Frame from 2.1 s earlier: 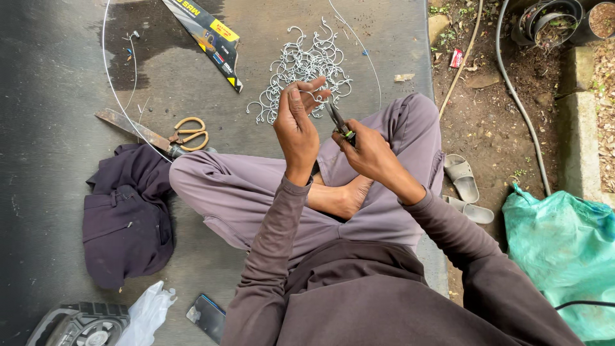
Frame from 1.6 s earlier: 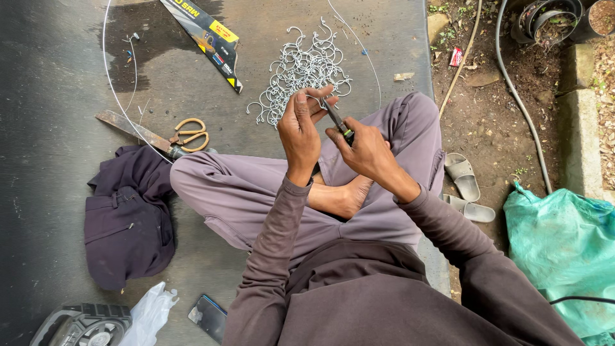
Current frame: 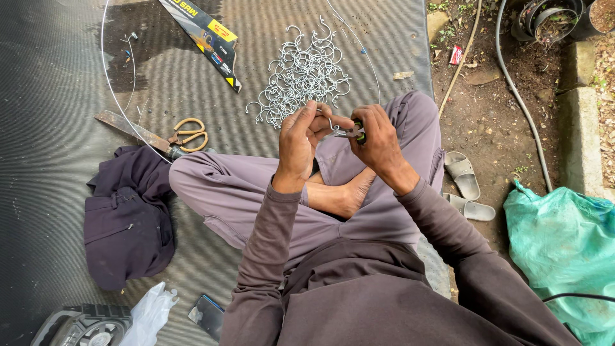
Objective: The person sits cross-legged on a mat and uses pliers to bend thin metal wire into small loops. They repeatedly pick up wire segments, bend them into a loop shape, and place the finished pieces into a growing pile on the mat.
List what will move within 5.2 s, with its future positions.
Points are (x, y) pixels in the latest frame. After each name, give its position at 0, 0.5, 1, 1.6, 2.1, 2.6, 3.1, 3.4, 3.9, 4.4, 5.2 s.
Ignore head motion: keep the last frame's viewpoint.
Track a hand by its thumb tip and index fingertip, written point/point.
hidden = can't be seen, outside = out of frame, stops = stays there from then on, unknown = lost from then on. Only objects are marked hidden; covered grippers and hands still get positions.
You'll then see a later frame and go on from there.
green and black needle-nose pliers: (355, 133) (351, 123) (351, 131) (356, 132) (351, 144) (396, 73) (379, 78) (371, 80) (388, 90) (420, 139) (400, 166)
small curved wire hook: (327, 119) (311, 101) (324, 115) (330, 107) hidden hidden hidden hidden hidden hidden hidden
thin wire segment: (361, 45) (361, 45) (361, 45) (361, 45) (361, 45) (361, 45) (346, 47) (349, 74) (351, 76) (398, 97) (384, 112)
left hand: (307, 103)/(327, 113) (286, 88)/(314, 95) (313, 104)/(336, 99) (313, 109)/(330, 101) (286, 87)/(295, 79) (257, 103)/(265, 98) (232, 93)/(238, 84) (265, 93)/(269, 85) (327, 66)/(343, 48) (384, 91)/(398, 82) (385, 107)/(410, 96)
right hand: (350, 127)/(355, 115) (340, 125)/(341, 122) (334, 129)/(332, 135) (345, 123)/(342, 130) (341, 137)/(338, 134) (370, 64)/(376, 50) (355, 66)/(356, 64) (349, 72)/(347, 69) (373, 69)/(364, 57) (419, 129)/(391, 145) (398, 172)/(385, 189)

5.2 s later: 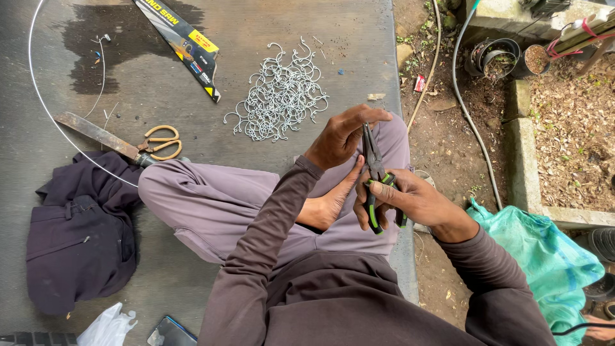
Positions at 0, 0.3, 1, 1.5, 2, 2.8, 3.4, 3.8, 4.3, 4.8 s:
green and black needle-nose pliers: (378, 179) (384, 179) (424, 173) (437, 141) (428, 135) (412, 132) (389, 126) (388, 128) (391, 134) (388, 134)
thin wire segment: (366, 128) (369, 131) (398, 138) (420, 117) (412, 111) (406, 105) (394, 95) (391, 92) (399, 94) (382, 98)
left hand: (363, 125)/(386, 115) (369, 128)/(386, 120) (392, 120)/(381, 116) (407, 110)/(394, 113) (396, 110)/(375, 133) (375, 115)/(370, 125) (359, 121)/(361, 114) (356, 120)/(358, 112) (361, 121)/(363, 112) (352, 119)/(358, 102)
right hand: (375, 184)/(363, 201) (383, 192)/(378, 209) (412, 182)/(421, 174) (444, 119)/(451, 125) (428, 115)/(439, 120) (406, 123)/(416, 123) (382, 130)/(401, 129) (381, 131)/(396, 127) (378, 140)/(394, 136) (376, 143)/(384, 146)

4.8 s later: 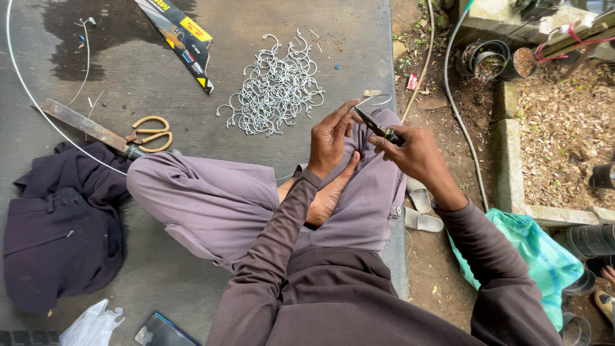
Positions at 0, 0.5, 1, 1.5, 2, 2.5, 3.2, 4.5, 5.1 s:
green and black needle-nose pliers: (384, 133) (374, 123) (370, 124) (384, 148) (384, 153) (397, 156) (372, 166) (367, 152) (359, 152)
thin wire segment: (381, 95) (364, 90) (359, 84) (343, 121) (344, 129) (343, 148) (317, 126) (326, 135) (325, 135)
left hand: (350, 115)/(356, 99) (340, 108)/(344, 96) (338, 106)/(342, 93) (343, 132)/(347, 125) (345, 140)/(344, 136) (342, 153)/(349, 131) (335, 138)/(336, 109) (343, 132)/(352, 117) (342, 131)/(350, 117)
right hand: (373, 141)/(380, 144) (377, 132)/(387, 104) (373, 139)/(386, 120) (392, 173)/(387, 165) (394, 179)/(388, 169) (418, 179)/(408, 172) (375, 187)/(381, 164) (372, 160)/(378, 153) (364, 162)/(363, 148)

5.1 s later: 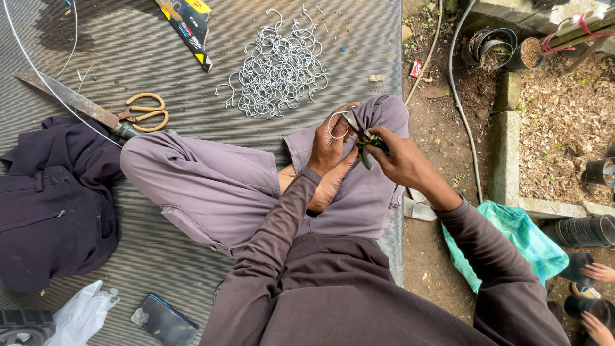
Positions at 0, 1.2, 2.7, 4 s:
green and black needle-nose pliers: (365, 139) (365, 145) (346, 131) (360, 196)
thin wire segment: (331, 120) (330, 121) (338, 98) (347, 111)
left hand: (349, 117)/(358, 102) (349, 119)/(357, 105) (333, 104)/(337, 92) (330, 121)/(332, 122)
right hand: (370, 149)/(369, 134) (368, 156)/(364, 145) (342, 153)/(355, 143) (378, 123)/(372, 99)

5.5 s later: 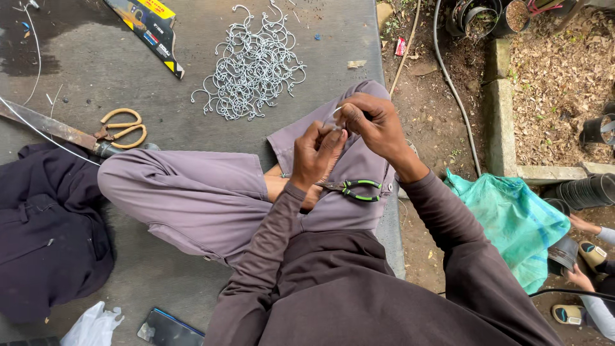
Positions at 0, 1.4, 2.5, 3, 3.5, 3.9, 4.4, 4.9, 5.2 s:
green and black needle-nose pliers: (349, 188) (327, 115) (281, 125) (291, 114) (319, 97) (326, 85) (332, 104) (337, 131) (336, 130)
thin wire segment: (335, 112) (283, 88) (284, 96) (294, 87) (297, 85) (281, 89) (305, 95) (320, 131) (304, 128)
left hand: (340, 135)/(337, 136) (276, 92)/(290, 87) (275, 98)/(291, 95) (286, 93)/(298, 86) (285, 89)/(296, 80) (265, 89)/(281, 83) (291, 96)/(309, 85) (311, 128)/(313, 116) (301, 108)/(304, 100)
right hand: (345, 108)/(337, 114) (344, 119)/(339, 98) (302, 116)/(309, 105) (307, 103)/(318, 99) (326, 83)/(339, 79) (311, 98)/(317, 105) (315, 122)/(315, 122) (329, 142)/(331, 149) (323, 139)/(318, 151)

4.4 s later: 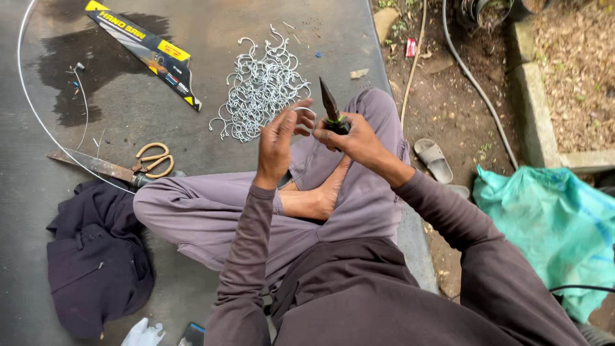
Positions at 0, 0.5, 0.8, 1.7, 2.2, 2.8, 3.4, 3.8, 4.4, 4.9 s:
green and black needle-nose pliers: (333, 115) (340, 141) (339, 140) (361, 117) (368, 138) (391, 221) (371, 201) (364, 158) (350, 145) (340, 130)
thin wire segment: (306, 111) (321, 142) (304, 142) (327, 149) (318, 154) (341, 237) (320, 196) (325, 136) (327, 128) (310, 125)
left hand: (291, 114)/(308, 101) (311, 140)/(311, 130) (299, 123)/(301, 115) (322, 126)/(329, 115) (317, 130)/(317, 122) (352, 218)/(367, 221) (337, 180)/(343, 169) (321, 153)/(322, 148) (316, 127)/(308, 149) (313, 129)/(318, 137)
right hand: (318, 134)/(319, 135) (332, 152)/(335, 158) (328, 150)/(325, 162) (370, 121)/(371, 96) (357, 153)/(365, 142) (411, 234)/(427, 231) (382, 216)/(382, 228) (359, 179)/(356, 174) (354, 144)/(355, 131) (353, 121)/(355, 111)

